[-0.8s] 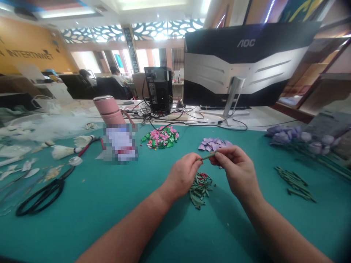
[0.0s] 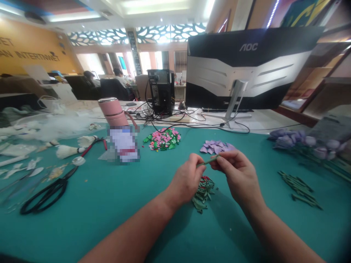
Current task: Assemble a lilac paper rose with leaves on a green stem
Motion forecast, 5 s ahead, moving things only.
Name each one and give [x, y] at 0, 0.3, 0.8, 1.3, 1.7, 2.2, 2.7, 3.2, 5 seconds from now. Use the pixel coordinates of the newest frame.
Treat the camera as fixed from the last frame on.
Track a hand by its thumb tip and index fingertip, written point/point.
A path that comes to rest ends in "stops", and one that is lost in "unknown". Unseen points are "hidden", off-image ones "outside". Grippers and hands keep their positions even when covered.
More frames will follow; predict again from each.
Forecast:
green stem piece: [209, 161] [210, 162] [211, 161] [197, 152] [194, 154] [199, 162] [202, 164] [207, 166] [208, 169]
left hand: [205, 166]/[204, 166] [206, 168]/[205, 167] [208, 165]/[209, 170] [198, 158]/[201, 156] [196, 162]/[199, 158] [198, 167]/[202, 165] [202, 166]/[205, 168] [206, 168]/[208, 173] [209, 172]/[208, 180]
right hand: [219, 157]/[222, 156] [218, 160]/[221, 158] [218, 158]/[222, 158] [215, 167]/[212, 167] [212, 175]/[210, 177] [210, 175]/[209, 176] [209, 166]/[207, 163] [209, 162]/[210, 165] [208, 169]/[208, 170]

